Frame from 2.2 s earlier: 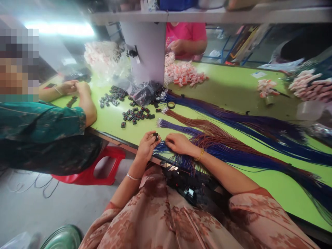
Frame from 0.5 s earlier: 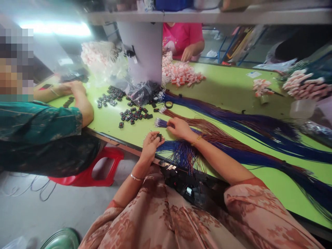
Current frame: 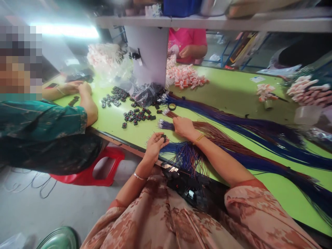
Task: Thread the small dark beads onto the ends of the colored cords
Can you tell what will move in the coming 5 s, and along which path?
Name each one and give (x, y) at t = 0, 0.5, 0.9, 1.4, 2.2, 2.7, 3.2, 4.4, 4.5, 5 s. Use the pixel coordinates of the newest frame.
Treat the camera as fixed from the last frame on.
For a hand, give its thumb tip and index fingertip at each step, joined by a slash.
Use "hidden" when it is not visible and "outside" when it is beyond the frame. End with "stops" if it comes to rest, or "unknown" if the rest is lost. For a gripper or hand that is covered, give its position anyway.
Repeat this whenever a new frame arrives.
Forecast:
right hand: (175, 126)/(174, 124) (167, 123)/(166, 124) (171, 135)/(170, 136) (171, 141)/(170, 140) (174, 124)/(172, 126) (177, 116)/(177, 117) (175, 113)/(175, 114) (172, 137)/(172, 137) (171, 138)/(171, 138) (172, 135)/(172, 138)

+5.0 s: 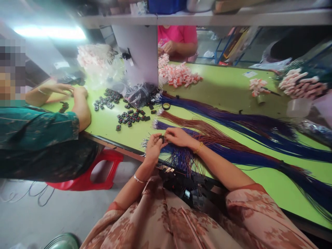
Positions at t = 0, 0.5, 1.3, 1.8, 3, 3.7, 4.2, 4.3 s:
small black connector bead: (118, 127) (118, 127) (119, 128) (134, 130) (150, 138) stops
left hand: (163, 139)/(161, 135) (195, 184)/(207, 180) (120, 130)/(119, 127) (135, 132)/(134, 127) (150, 138)/(149, 134) (153, 139)/(151, 136) stops
right hand: (167, 136)/(167, 139) (163, 144)/(164, 143) (163, 138)/(163, 140) (156, 133)/(156, 134) (156, 139)/(159, 142) (162, 130)/(162, 132) (162, 124)/(162, 125) (158, 127)/(158, 128)

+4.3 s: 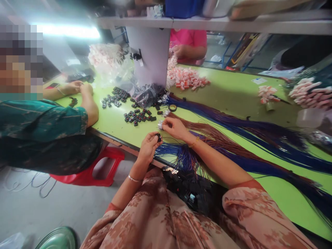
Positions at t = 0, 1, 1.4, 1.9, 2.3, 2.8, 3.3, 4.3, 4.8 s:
small black connector bead: (159, 138) (160, 137) (163, 139) (163, 137) (164, 138) (164, 138) (163, 139) (167, 141) hidden
left hand: (159, 137)/(157, 134) (160, 136)/(159, 134) (163, 138)/(160, 136) (164, 136)/(161, 135) (164, 136)/(162, 134) (163, 136)/(161, 135) (163, 137)/(162, 135) (171, 143)/(171, 139) (199, 175)/(201, 168)
right hand: (165, 127)/(165, 128) (166, 138)/(170, 142) (166, 139)/(167, 141) (172, 125)/(172, 128) (174, 119)/(174, 120) (167, 126)/(166, 127) (169, 138)/(169, 138) (173, 135)/(172, 138) (165, 143)/(166, 144)

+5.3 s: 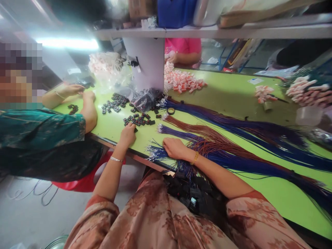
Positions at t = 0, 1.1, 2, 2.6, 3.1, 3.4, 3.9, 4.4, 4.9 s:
small black connector bead: hidden (140, 138) (155, 141) (156, 143) (156, 141) (157, 141) (159, 140) stops
right hand: (165, 146)/(165, 146) (162, 140)/(163, 143) (162, 143)/(164, 146) (161, 144)/(163, 147) (171, 131)/(170, 131) (173, 128)/(173, 128) (171, 126)/(172, 128) (166, 127)/(166, 129) (165, 139)/(170, 142)

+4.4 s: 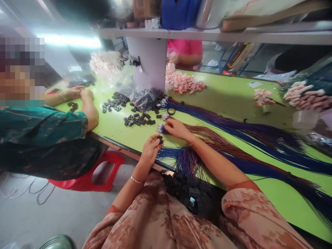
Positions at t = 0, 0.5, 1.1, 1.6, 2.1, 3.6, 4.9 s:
right hand: (166, 127)/(167, 129) (166, 139)/(170, 142) (166, 141)/(169, 144) (167, 141)/(169, 144) (172, 122)/(173, 123) (169, 139)/(171, 142) (168, 141)/(168, 143)

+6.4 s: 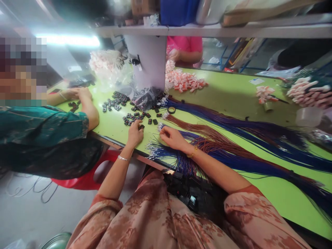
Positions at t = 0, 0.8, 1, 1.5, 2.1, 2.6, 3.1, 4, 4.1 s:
small black connector bead: (141, 127) (154, 138) (154, 138) (156, 140) (156, 138) (158, 138) (160, 138) (163, 138) (163, 138)
left hand: (143, 130)/(144, 124) (153, 138)/(153, 133) (153, 138)/(152, 134) (157, 140)/(154, 137) (157, 138)/(155, 135) (158, 137)/(157, 134) (160, 137)/(159, 134) (164, 138)/(162, 135) (164, 137)/(162, 135)
right hand: (162, 136)/(162, 137) (160, 139)/(163, 142) (160, 139)/(162, 143) (159, 143)/(160, 145) (171, 128)/(171, 129) (164, 133)/(165, 135) (165, 139)/(170, 143) (167, 139)/(168, 141) (168, 139)/(169, 141)

